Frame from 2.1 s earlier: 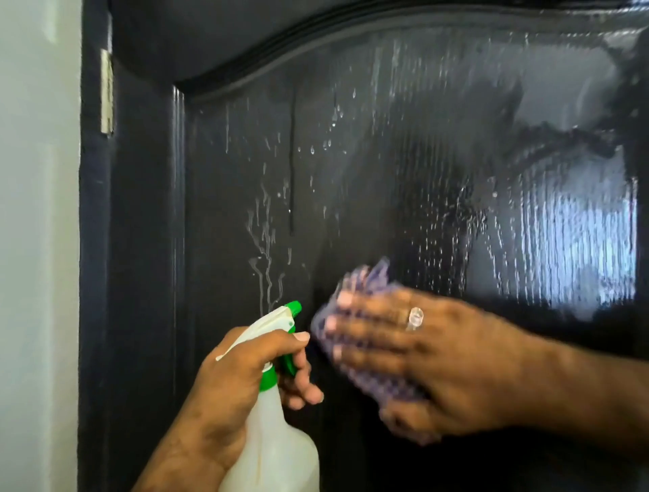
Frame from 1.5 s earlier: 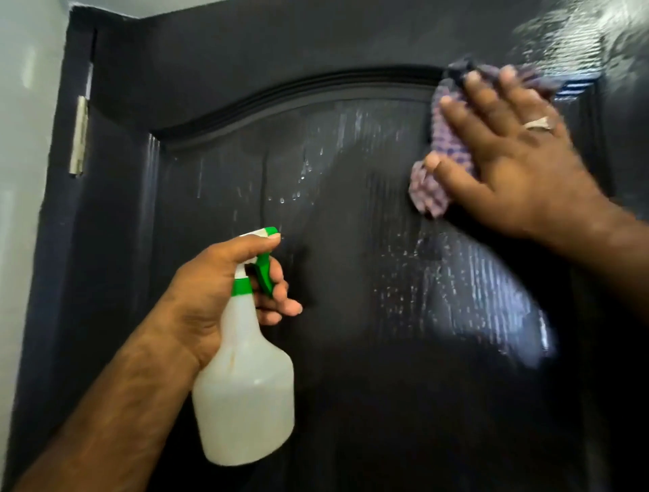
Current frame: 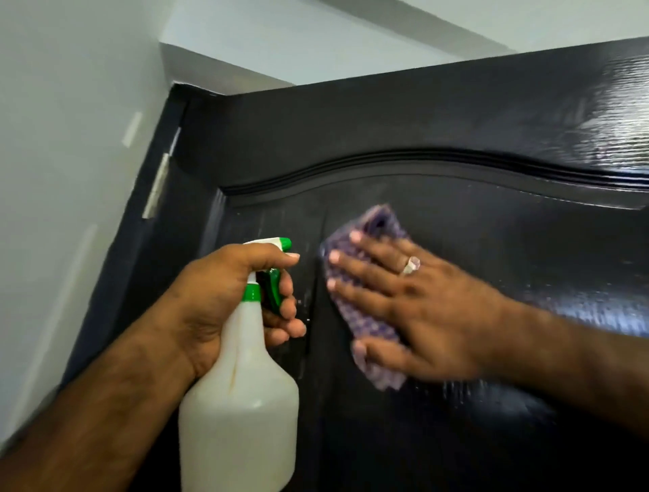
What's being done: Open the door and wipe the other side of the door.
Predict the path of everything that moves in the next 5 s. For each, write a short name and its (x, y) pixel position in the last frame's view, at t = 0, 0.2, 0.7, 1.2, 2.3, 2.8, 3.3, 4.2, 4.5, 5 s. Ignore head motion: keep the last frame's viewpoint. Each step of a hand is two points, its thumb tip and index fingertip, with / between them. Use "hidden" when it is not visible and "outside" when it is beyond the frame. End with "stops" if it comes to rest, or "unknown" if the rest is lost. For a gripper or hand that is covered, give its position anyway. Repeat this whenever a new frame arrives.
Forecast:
white spray bottle with green nozzle: (241, 380) (207, 399) (171, 409) (112, 430) outside outside outside outside outside outside
purple checkered cloth: (370, 289) (392, 206) (312, 255) (260, 255) (302, 332) (261, 331) (277, 286) outside (275, 450) outside
left hand: (300, 268)/(292, 296) (266, 283)/(257, 308) (223, 305)/(219, 319) (173, 304)/(170, 323) (199, 460)/(193, 472) outside (135, 488)/outside outside outside outside
right hand: (368, 299)/(356, 241) (340, 272)/(339, 218) (305, 280)/(287, 228) (246, 254)/(241, 213) (280, 389)/(282, 323) (213, 409)/(231, 337) (228, 329)/(260, 270) outside outside/(252, 432) outside

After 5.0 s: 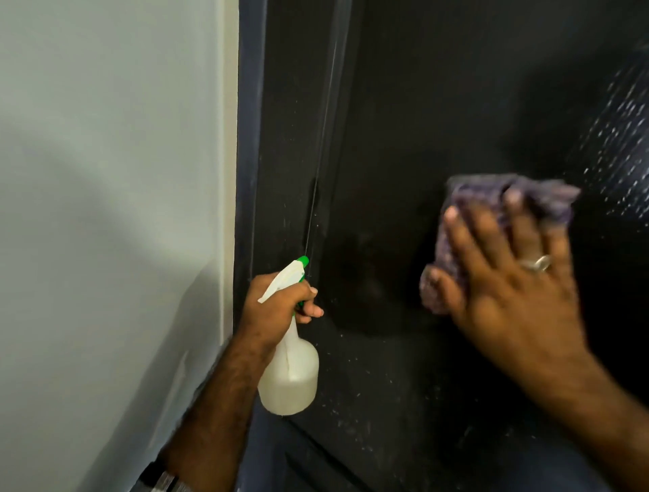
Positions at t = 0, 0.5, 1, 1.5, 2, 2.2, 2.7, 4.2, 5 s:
white spray bottle with green nozzle: (290, 348) (263, 315) (257, 285) (261, 184) (274, 95) (286, 60) (293, 90) (511, 182) (426, 430)
purple checkered cloth: (487, 233) (314, 151) (271, 186) (293, 110) outside outside outside outside (526, 291)
left hand: (305, 283)/(311, 288) (262, 258)/(269, 264) (262, 230)/(269, 234) (269, 128)/(276, 128) (281, 11)/(286, 11) outside (304, 14)/(309, 15) (605, 92)/(612, 98) (437, 379)/(436, 384)
right hand: (442, 253)/(465, 194) (298, 184)/(295, 131) (269, 194)/(250, 147) (289, 132)/(272, 102) outside outside outside outside (480, 315)/(510, 267)

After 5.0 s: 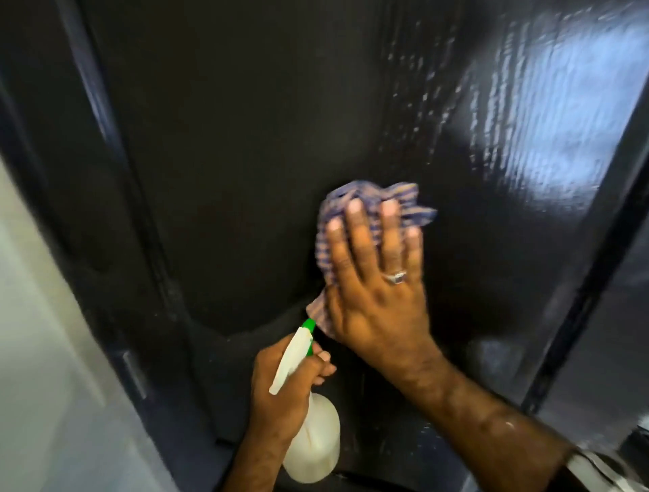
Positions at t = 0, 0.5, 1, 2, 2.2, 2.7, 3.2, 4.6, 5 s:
white spray bottle with green nozzle: (311, 411) (241, 437) (211, 478) (166, 436) (155, 443) (143, 442) outside (169, 440) (175, 466)
purple checkered cloth: (360, 243) (333, 268) (301, 311) (165, 316) (118, 250) (107, 247) (143, 346) (165, 263) (197, 370)
left hand: (312, 356)/(317, 360) (234, 379)/(244, 380) (205, 408)/(209, 409) (151, 380)/(156, 382) (137, 390)/(142, 390) (128, 388)/(133, 390) (143, 433)/(146, 436) (163, 380)/(165, 382) (175, 400)/(175, 404)
right hand: (332, 279)/(338, 225) (311, 296)/(318, 242) (289, 341)/(272, 282) (184, 339)/(138, 300) (122, 294)/(82, 244) (125, 284)/(84, 232) (157, 364)/(118, 334) (170, 320)/(147, 269) (214, 403)/(167, 356)

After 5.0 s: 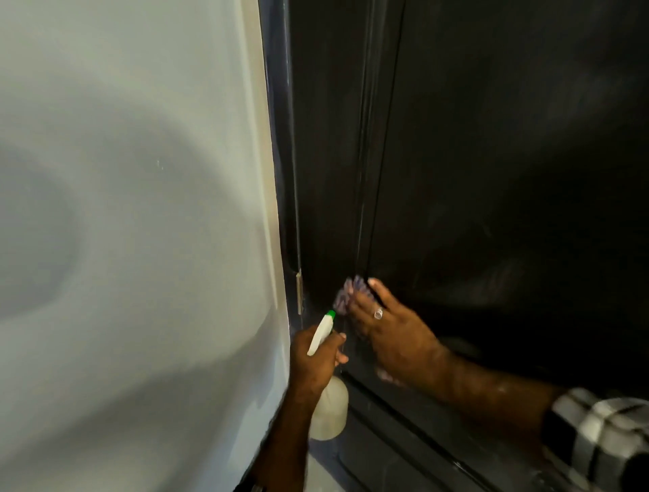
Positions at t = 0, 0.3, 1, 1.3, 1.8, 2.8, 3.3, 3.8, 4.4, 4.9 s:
white spray bottle with green nozzle: (331, 387) (333, 403) (330, 414) (379, 425) (405, 448) (563, 464) (521, 417) (520, 431) (514, 451) (534, 490)
purple checkered cloth: (362, 314) (353, 308) (352, 345) (481, 359) (528, 354) outside outside outside outside (623, 469)
left hand: (337, 332)/(335, 335) (341, 349)/(341, 352) (338, 363)/(339, 364) (391, 374)/(394, 380) (423, 401)/(425, 397) (608, 413)/(594, 412) (578, 376)/(571, 392) (559, 382)/(554, 393) (556, 410)/(544, 412) (577, 468)/(572, 488)
right hand: (369, 348)/(343, 294) (357, 346)/(344, 309) (364, 380)/(344, 342) (485, 398)/(474, 342) (506, 382)/(512, 330) outside (627, 388)/outside (620, 362)/outside (607, 362)/outside (589, 463)/(623, 447)

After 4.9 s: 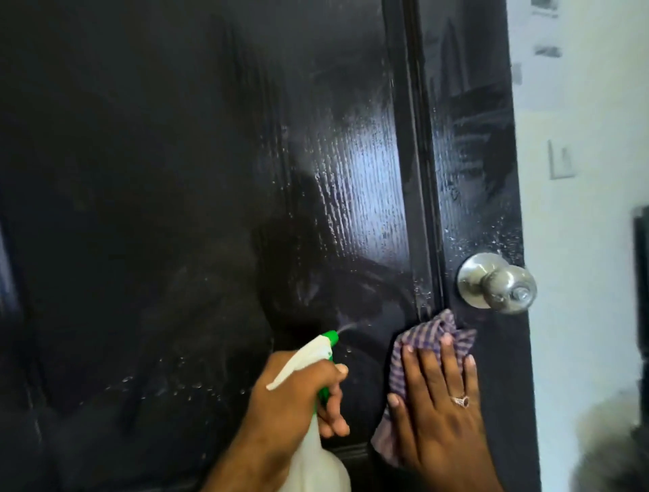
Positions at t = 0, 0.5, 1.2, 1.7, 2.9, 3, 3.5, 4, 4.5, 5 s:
white spray bottle with green nozzle: (311, 446) (323, 406) (330, 410) (370, 416) (186, 478) outside outside outside outside outside
purple checkered cloth: (421, 370) (395, 267) (408, 369) (445, 357) (294, 357) (292, 286) (248, 282) (222, 348) (183, 432) (107, 428)
left hand: (349, 373)/(343, 395) (347, 325)/(348, 346) (356, 337)/(351, 356) (401, 357)/(396, 375) (210, 393)/(206, 423) (190, 394)/(191, 422) (152, 443)/(148, 474) (105, 464)/outside outside outside
right hand: (396, 391)/(408, 345) (376, 299)/(397, 254) (396, 389)/(401, 347) (441, 361)/(451, 327) (282, 370)/(267, 330) (267, 315)/(276, 267) (226, 312)/(221, 259) (211, 389)/(184, 347) (182, 448)/(147, 408) (127, 465)/(82, 431)

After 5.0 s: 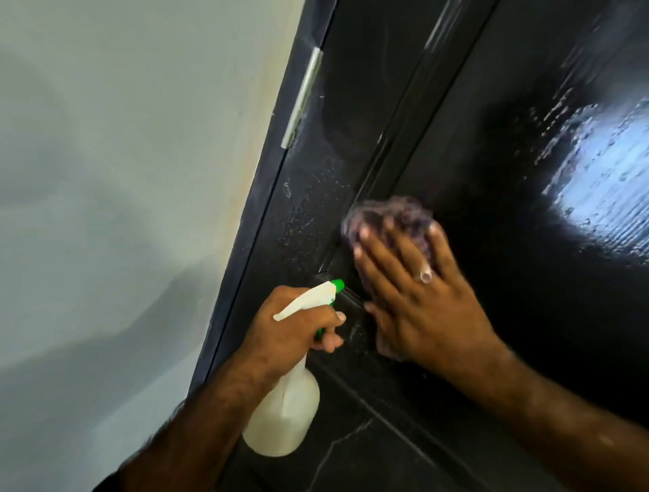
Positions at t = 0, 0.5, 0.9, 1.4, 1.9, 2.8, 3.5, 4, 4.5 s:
white spray bottle with green nozzle: (291, 378) (270, 359) (255, 357) (226, 329) (222, 296) (256, 258) (252, 248) (224, 363) (239, 404)
purple checkered cloth: (387, 259) (407, 185) (426, 142) (308, 194) (319, 186) outside (314, 23) (308, 289) (327, 289)
left hand: (338, 309)/(332, 333) (309, 286)/(312, 298) (290, 284)/(292, 293) (260, 253)/(260, 271) (261, 222)/(259, 236) (261, 179)/(267, 185) (255, 180)/(261, 183) (235, 300)/(239, 299) (272, 351)/(268, 335)
right hand: (379, 301)/(374, 246) (365, 249)/(383, 191) (361, 186)/(376, 117) (282, 233)/(286, 167) (307, 190)/(318, 121) outside (294, 53)/outside (313, 321)/(315, 277) (322, 321)/(349, 280)

